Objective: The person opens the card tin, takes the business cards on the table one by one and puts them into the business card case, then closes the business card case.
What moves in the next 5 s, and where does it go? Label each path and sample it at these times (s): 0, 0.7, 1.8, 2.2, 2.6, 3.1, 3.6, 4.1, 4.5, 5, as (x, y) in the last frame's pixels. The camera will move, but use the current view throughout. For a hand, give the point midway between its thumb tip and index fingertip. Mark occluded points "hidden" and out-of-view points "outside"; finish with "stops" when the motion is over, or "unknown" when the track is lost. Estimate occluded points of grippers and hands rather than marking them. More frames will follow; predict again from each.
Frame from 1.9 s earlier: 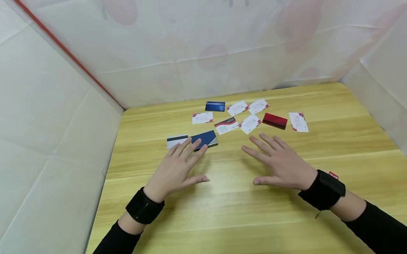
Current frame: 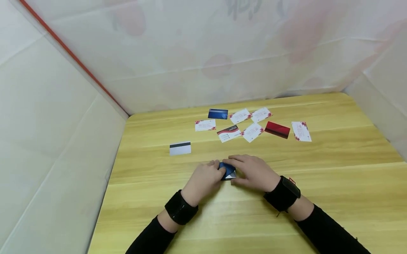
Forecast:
blue and silver business card case: (224, 171) (225, 176) (229, 183) (226, 187) (225, 183) stops
left hand: (226, 173) (230, 179) (225, 191) (223, 173) (217, 168) (220, 180) (219, 181) stops
right hand: (230, 172) (228, 177) (232, 185) (230, 185) (230, 180) (231, 184) (232, 186) (232, 185) (251, 158) (293, 138)

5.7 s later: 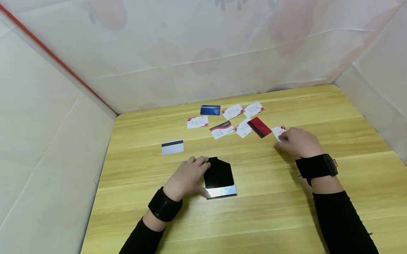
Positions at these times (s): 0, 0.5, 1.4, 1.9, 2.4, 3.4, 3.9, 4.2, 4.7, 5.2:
white business card with red floral corners: (282, 135) (274, 149) (250, 154) (251, 152) (249, 153) (242, 153) (238, 163) (231, 161) (217, 175) (217, 176)
right hand: (282, 144) (277, 151) (244, 160) (251, 155) (249, 153) (243, 147) (241, 152) (238, 156) (229, 169) (228, 171)

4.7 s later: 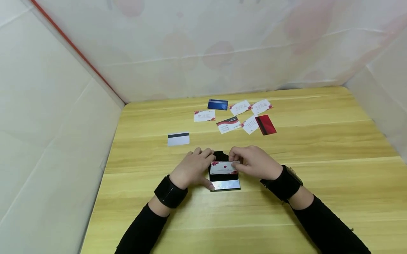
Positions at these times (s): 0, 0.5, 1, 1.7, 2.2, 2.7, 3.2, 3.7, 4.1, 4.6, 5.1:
white business card with red floral corners: (224, 168) (224, 170) (224, 173) (224, 177) (224, 177) (224, 178) stops
business card with red and black swoosh: (229, 125) (229, 125) (229, 125) (229, 125) (229, 125) (229, 125) (229, 125) (229, 125) (229, 125) (229, 125) (228, 136)
right hand: (235, 164) (233, 166) (232, 168) (234, 174) (233, 174) (233, 175) (232, 176) (234, 178) (235, 177) (227, 144) (232, 146)

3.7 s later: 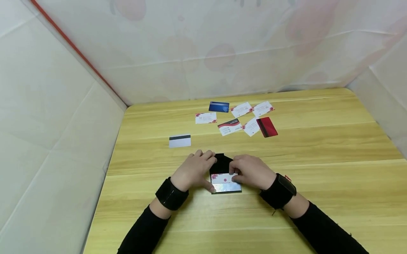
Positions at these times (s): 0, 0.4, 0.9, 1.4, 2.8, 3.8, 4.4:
business card with red and black swoosh: (230, 127) (230, 127) (230, 127) (229, 138) (240, 148) (237, 147) (239, 141)
right hand: (235, 180) (235, 179) (228, 146) (232, 148) (243, 151) (238, 149) (238, 139)

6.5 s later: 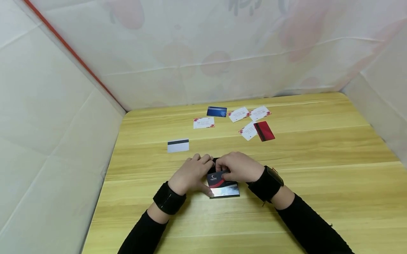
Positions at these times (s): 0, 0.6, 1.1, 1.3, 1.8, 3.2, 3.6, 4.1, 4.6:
silver-white card with black stripe: (178, 145) (178, 145) (178, 145) (178, 145) (178, 145) (178, 145) (178, 145) (178, 146) (210, 140)
right hand: (224, 177) (225, 182) (225, 183) (225, 184) (225, 183) (222, 184) (207, 157) (190, 150) (219, 147)

